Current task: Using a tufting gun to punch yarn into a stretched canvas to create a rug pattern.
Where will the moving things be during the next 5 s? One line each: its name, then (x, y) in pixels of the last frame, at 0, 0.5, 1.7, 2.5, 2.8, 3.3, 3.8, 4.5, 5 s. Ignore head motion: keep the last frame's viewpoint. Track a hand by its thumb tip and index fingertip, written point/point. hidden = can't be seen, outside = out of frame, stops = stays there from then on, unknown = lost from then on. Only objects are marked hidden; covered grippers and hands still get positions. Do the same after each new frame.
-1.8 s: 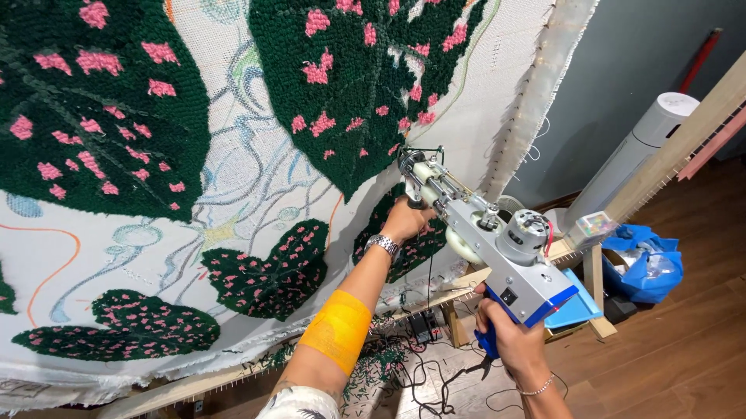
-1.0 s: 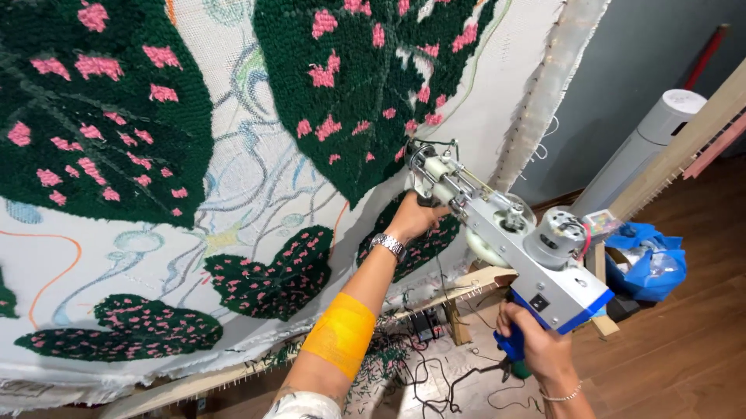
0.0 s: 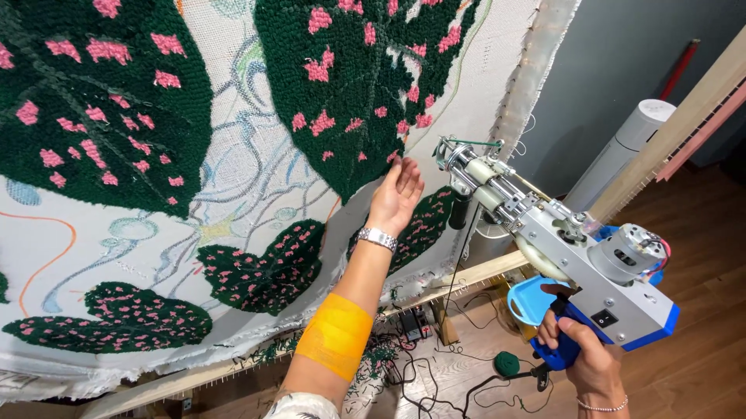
silver and blue tufting gun: (569, 256) (549, 260) (528, 255) (493, 244) (496, 243) (502, 239) (510, 228) (555, 261) (545, 255)
left hand: (397, 165)/(404, 161) (440, 239)/(433, 206) (456, 231)/(449, 235) (437, 202)/(429, 219) (433, 202)/(426, 216) (442, 195)/(437, 209) (441, 188)/(438, 201) (466, 210)/(461, 219) (455, 218)/(452, 221)
right hand: (566, 322)/(546, 289) (551, 326)/(532, 295) (533, 313)/(525, 302) (481, 304)/(477, 294) (484, 305)/(476, 291) (489, 300)/(483, 290) (500, 295)/(493, 283) (557, 335)/(540, 297) (545, 323)/(531, 303)

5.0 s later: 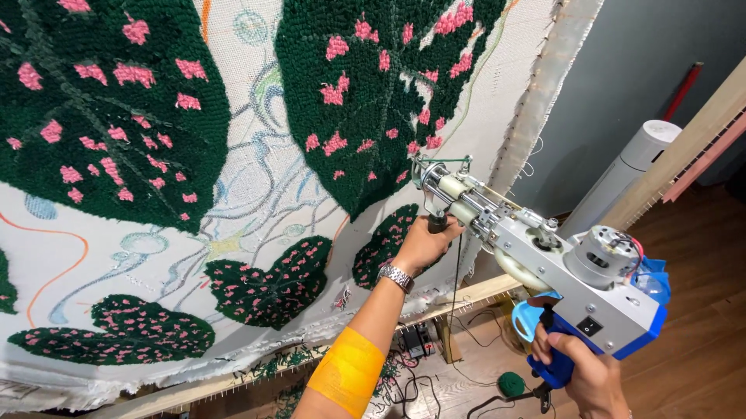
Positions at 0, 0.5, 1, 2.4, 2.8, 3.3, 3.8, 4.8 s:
silver and blue tufting gun: (552, 268) (542, 258) (499, 243) (515, 241) (562, 261) (556, 270) (545, 264) (498, 245)
left hand: (462, 229)/(459, 232) (460, 227)/(454, 229) (440, 207)/(440, 215) (441, 203)/(436, 208) (467, 214)/(461, 218) (469, 234)/(462, 235) (467, 236)/(458, 232) (442, 208)/(443, 204)
right hand: (553, 336)/(539, 315) (548, 327)/(531, 299) (502, 315)/(499, 301) (505, 309)/(500, 290) (561, 335)/(545, 320) (557, 343)/(537, 309) (550, 335)/(530, 309) (494, 314)/(490, 301)

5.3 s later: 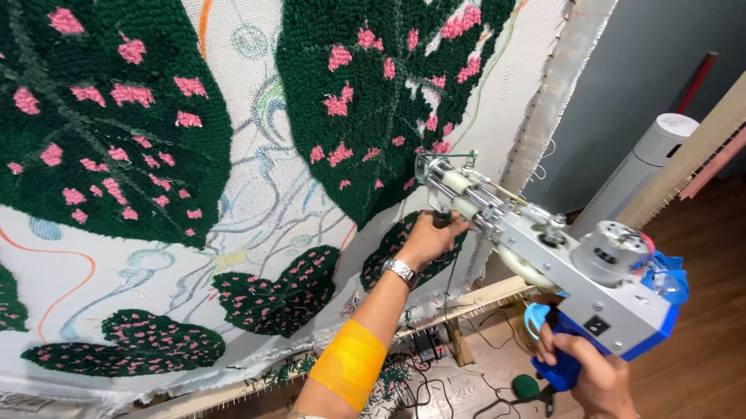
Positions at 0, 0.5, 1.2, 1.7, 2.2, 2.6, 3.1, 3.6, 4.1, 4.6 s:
silver and blue tufting gun: (557, 263) (577, 269) (547, 259) (509, 247) (520, 248) (573, 267) (565, 269) (544, 256) (516, 246) (524, 248)
left hand: (467, 223)/(461, 226) (476, 227)/(477, 232) (465, 226)/(459, 229) (451, 212)/(449, 218) (452, 212)/(447, 217) (476, 224)/(473, 227) (478, 240)/(470, 238) (465, 229)/(460, 230) (448, 213)/(446, 224) (453, 212)/(447, 220)
right hand: (559, 338)/(550, 320) (581, 346)/(563, 318) (554, 333)/(548, 316) (511, 319)/(513, 310) (520, 319)/(518, 299) (574, 340)/(562, 322) (574, 344)/(548, 312) (549, 333)/(544, 315) (517, 320)/(511, 302) (522, 322)/(513, 306)

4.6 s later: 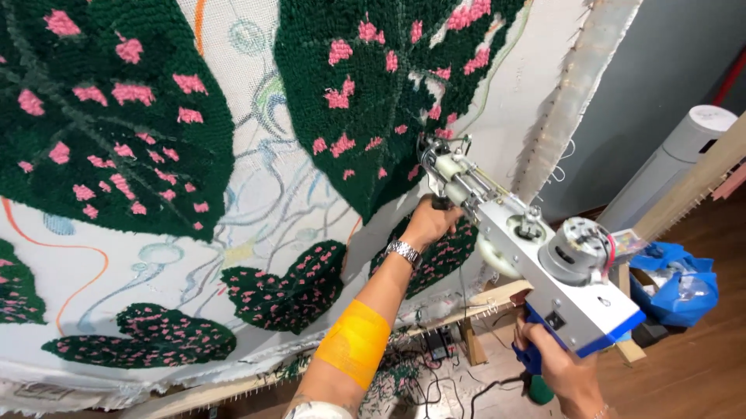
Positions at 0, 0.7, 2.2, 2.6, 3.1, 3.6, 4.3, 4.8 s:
silver and blue tufting gun: (534, 250) (628, 280) (620, 279) (615, 280) (603, 275) (593, 277) stops
left hand: (462, 212)/(456, 220) (502, 226)/(491, 210) (443, 177)/(422, 176) (435, 186)/(427, 188) (421, 165)/(418, 163) (428, 178)/(413, 171) (432, 200)/(420, 204) (425, 198)/(418, 189)
right hand: (529, 325)/(520, 309) (612, 366)/(592, 359) (623, 369)/(602, 329) (619, 367)/(595, 326) (609, 365)/(590, 325) (602, 363)/(579, 319) (598, 366)/(582, 329) (602, 371)/(575, 330)

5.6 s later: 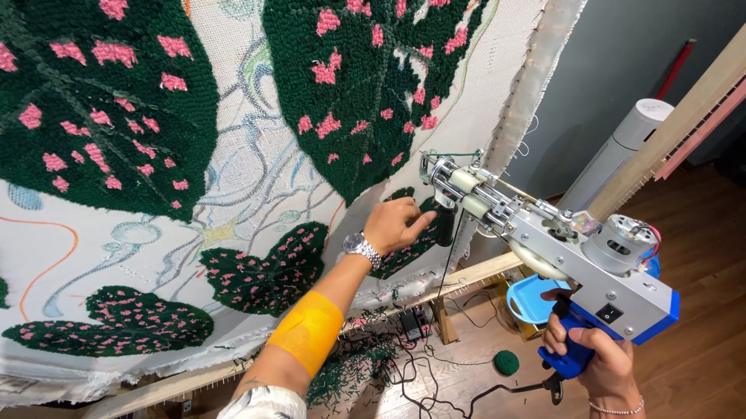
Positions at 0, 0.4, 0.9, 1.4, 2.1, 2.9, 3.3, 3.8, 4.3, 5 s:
silver and blue tufting gun: (565, 254) (565, 258) (555, 251) (545, 244) (532, 239) (489, 229) (495, 226) (540, 237) (580, 240) (572, 251)
left hand: (431, 223)/(414, 223) (463, 231)/(461, 216) (467, 232)/(463, 230) (452, 214)/(454, 223) (448, 205)/(451, 213) (433, 190)/(429, 193) (436, 186)/(427, 193) (451, 196)/(450, 196) (477, 199)/(474, 188) (472, 215)/(474, 217)
right hand: (579, 335)/(549, 297) (584, 339)/(549, 298) (570, 330)/(543, 293) (555, 317)/(533, 288) (542, 311)/(528, 283) (484, 294)/(485, 286) (490, 290)/(490, 275) (537, 307)/(532, 299) (579, 316)/(565, 303) (580, 326)/(553, 290)

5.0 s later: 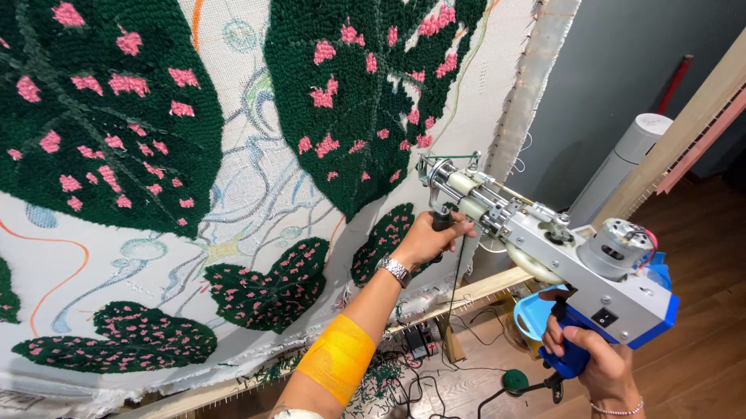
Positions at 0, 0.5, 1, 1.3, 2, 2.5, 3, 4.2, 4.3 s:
silver and blue tufting gun: (564, 257) (538, 257) (529, 257) (528, 256) (480, 252) (486, 245) (486, 248) (496, 243) (499, 243)
left hand: (467, 224)/(469, 226) (456, 240)/(452, 245) (451, 240)/(448, 245) (451, 239)/(448, 243) (428, 212)/(421, 223) (428, 201)/(418, 219) (425, 199)/(413, 217) (432, 188)/(422, 206) (435, 187)/(424, 206)
right hand: (573, 330)/(547, 296) (547, 326)/(527, 302) (538, 324)/(521, 302) (537, 323)/(518, 297) (471, 307)/(470, 301) (475, 302)/(473, 295) (470, 302)/(467, 298) (479, 300)/(479, 293) (482, 300)/(482, 294)

